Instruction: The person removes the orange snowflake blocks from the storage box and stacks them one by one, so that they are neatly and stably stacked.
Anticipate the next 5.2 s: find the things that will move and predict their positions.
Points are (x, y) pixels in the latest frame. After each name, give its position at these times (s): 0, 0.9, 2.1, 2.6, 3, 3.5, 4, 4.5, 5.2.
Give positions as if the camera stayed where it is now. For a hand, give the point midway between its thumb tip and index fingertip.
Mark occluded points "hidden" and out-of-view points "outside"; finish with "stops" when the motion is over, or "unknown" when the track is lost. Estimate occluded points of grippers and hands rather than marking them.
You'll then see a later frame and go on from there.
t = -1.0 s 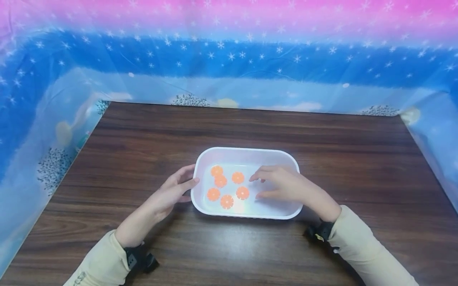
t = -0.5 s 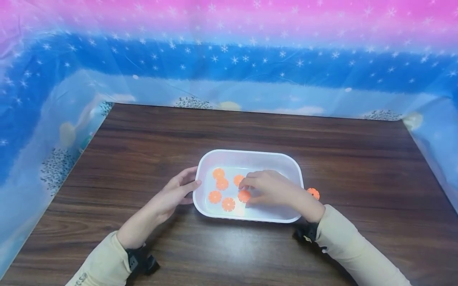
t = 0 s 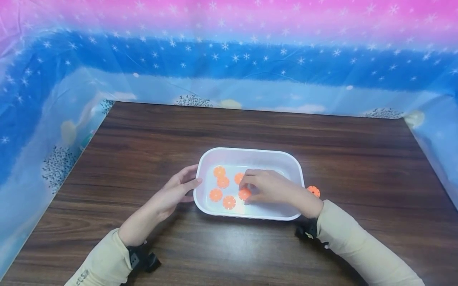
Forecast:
orange snowflake block: (245, 194) (246, 191) (291, 176) (310, 180) (315, 186) (315, 190) stops
right hand: (238, 194) (239, 191) (283, 178) (300, 181) (305, 185) (305, 189) (304, 191) (304, 192) (303, 185)

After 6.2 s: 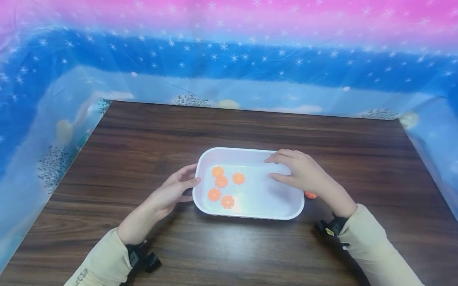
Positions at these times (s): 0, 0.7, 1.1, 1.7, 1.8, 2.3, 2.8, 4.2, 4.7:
orange snowflake block: (238, 179) (238, 179) (239, 179) (239, 180) (239, 180) (240, 181) (241, 181) (257, 172) (284, 172)
right hand: (262, 169) (239, 176) (233, 179) (233, 180) (233, 181) (235, 181) (234, 182) (251, 175) (278, 174)

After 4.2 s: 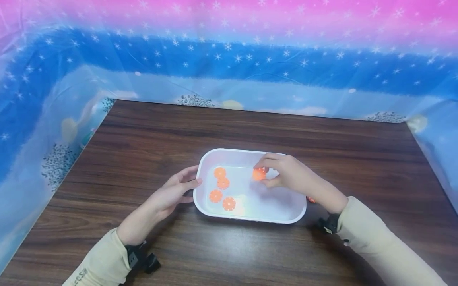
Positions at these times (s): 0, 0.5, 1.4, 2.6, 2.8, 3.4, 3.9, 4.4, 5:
orange snowflake block: (259, 174) (287, 175) (317, 187) (315, 193) stops
right hand: (253, 176) (281, 176) (309, 187) (306, 192) (306, 192) (304, 194) (306, 194) (304, 194) (304, 188)

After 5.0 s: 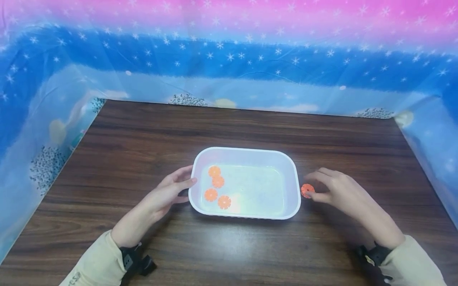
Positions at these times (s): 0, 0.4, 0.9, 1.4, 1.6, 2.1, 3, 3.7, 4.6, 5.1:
orange snowflake block: (225, 202) (225, 202) (225, 202) (225, 202) (225, 202) (225, 200) (225, 200) (230, 198) (281, 187) (304, 183)
right hand: (297, 185) (283, 180) (248, 182) (225, 192) (223, 193) (219, 197) (220, 199) (224, 200) (275, 187) (294, 183)

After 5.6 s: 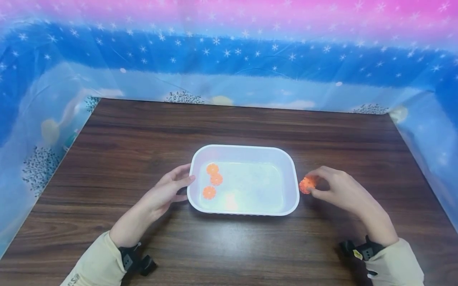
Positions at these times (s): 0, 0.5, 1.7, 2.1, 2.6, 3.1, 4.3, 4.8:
right hand: (300, 182) (300, 184) (298, 185) (296, 186) (296, 182) (282, 173) (205, 192) (203, 191)

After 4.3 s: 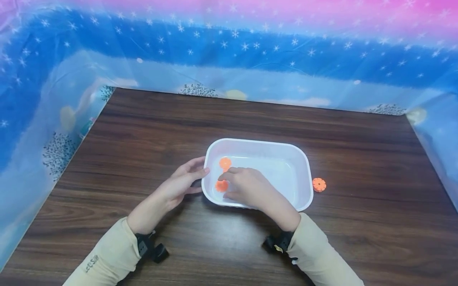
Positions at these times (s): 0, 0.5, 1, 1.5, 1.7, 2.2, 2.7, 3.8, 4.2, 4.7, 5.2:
orange snowflake block: (222, 186) (221, 185) (221, 186) (220, 188) (220, 189) (220, 189) (221, 187) (264, 181) (313, 171) (327, 175) (324, 182)
right hand: (219, 185) (216, 184) (216, 185) (216, 187) (215, 186) (215, 187) (217, 187) (256, 181) (300, 171) (315, 176) (313, 182)

